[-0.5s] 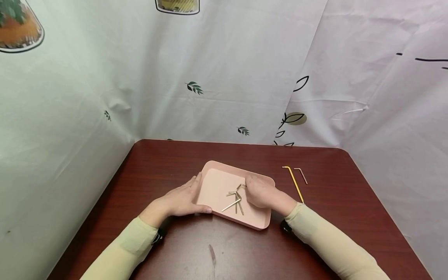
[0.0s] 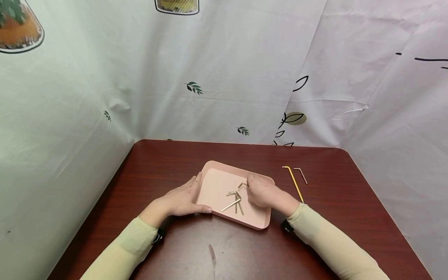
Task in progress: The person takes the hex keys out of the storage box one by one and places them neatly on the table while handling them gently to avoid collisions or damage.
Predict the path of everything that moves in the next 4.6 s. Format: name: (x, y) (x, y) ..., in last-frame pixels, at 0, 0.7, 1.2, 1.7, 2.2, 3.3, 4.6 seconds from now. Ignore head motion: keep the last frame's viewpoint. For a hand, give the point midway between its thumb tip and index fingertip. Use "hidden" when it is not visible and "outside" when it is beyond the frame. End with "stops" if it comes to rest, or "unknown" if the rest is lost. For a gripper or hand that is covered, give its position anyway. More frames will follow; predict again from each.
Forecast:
small metal hex key: (245, 184) (248, 183) (252, 181) (256, 178) (262, 175) (275, 171) (291, 170)
right hand: (247, 189) (251, 187) (255, 186) (259, 184) (265, 183) (278, 179) (292, 178)

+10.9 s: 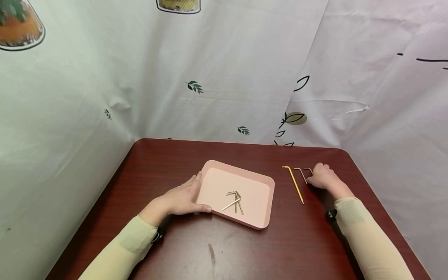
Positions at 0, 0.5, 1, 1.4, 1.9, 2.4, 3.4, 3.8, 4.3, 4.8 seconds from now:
right hand: (314, 178) (314, 178) (312, 177) (308, 175) (299, 173) (294, 175) (282, 176) (278, 176) (272, 177) (266, 181)

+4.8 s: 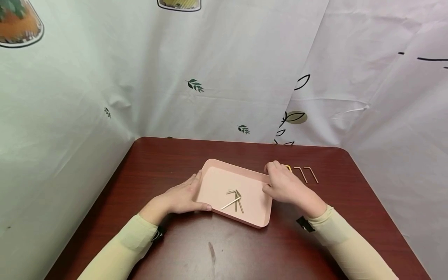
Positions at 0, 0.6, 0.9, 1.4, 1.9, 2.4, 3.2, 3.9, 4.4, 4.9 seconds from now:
right hand: (266, 180) (258, 184) (255, 187) (250, 189) (245, 193) (241, 198) stops

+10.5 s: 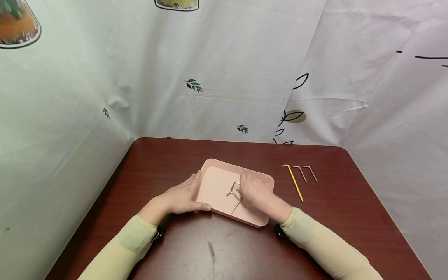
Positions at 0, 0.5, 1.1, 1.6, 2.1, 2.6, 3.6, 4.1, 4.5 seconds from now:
small metal hex key: (237, 184) (238, 183) (239, 184) (240, 183) (241, 183) (244, 180) (253, 178) (259, 176) (265, 175)
right hand: (240, 188) (240, 189) (243, 191) (244, 191) (245, 190) (248, 187) (258, 186) (264, 186) (269, 184)

